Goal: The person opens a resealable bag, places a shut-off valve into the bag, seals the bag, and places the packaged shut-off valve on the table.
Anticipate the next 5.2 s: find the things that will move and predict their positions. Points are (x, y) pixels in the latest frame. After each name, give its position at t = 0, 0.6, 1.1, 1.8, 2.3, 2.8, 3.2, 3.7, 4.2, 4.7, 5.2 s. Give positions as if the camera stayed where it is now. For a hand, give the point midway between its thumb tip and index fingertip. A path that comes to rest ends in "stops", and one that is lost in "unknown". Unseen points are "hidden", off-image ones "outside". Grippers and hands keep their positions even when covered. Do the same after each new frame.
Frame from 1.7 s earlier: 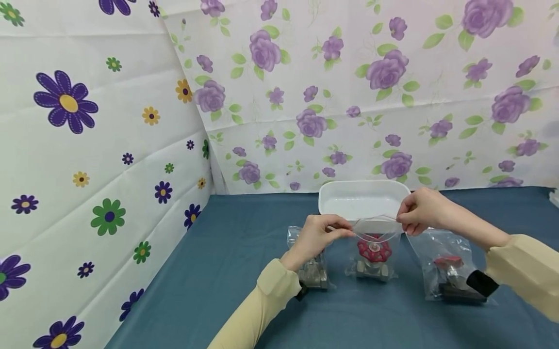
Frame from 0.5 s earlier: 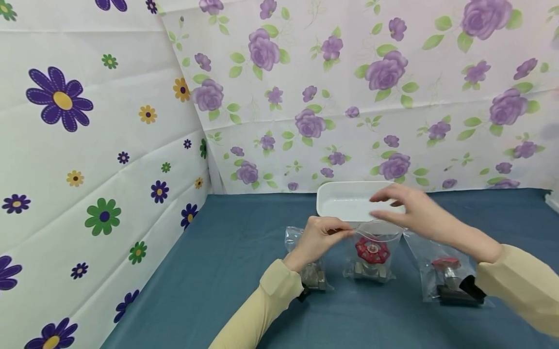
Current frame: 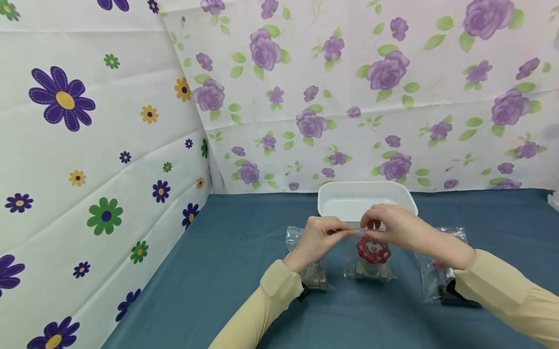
right hand: (356, 232) (354, 233) (352, 233) (358, 234) (359, 233) (362, 233) (366, 234) (371, 235) (370, 236) (375, 235) (377, 237)

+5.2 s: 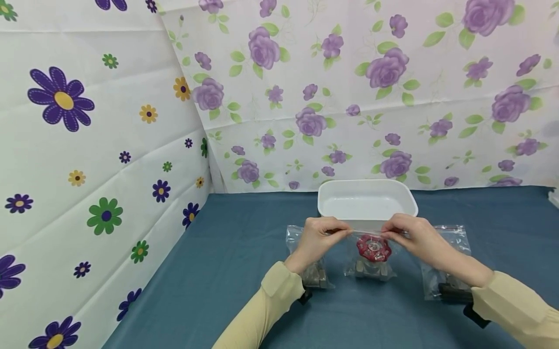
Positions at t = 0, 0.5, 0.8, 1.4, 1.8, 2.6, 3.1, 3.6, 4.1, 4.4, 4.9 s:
right hand: (377, 235) (381, 233) (386, 235) (388, 233) (395, 236) (388, 229) (386, 231) (384, 227) (382, 230) (379, 232) (375, 235)

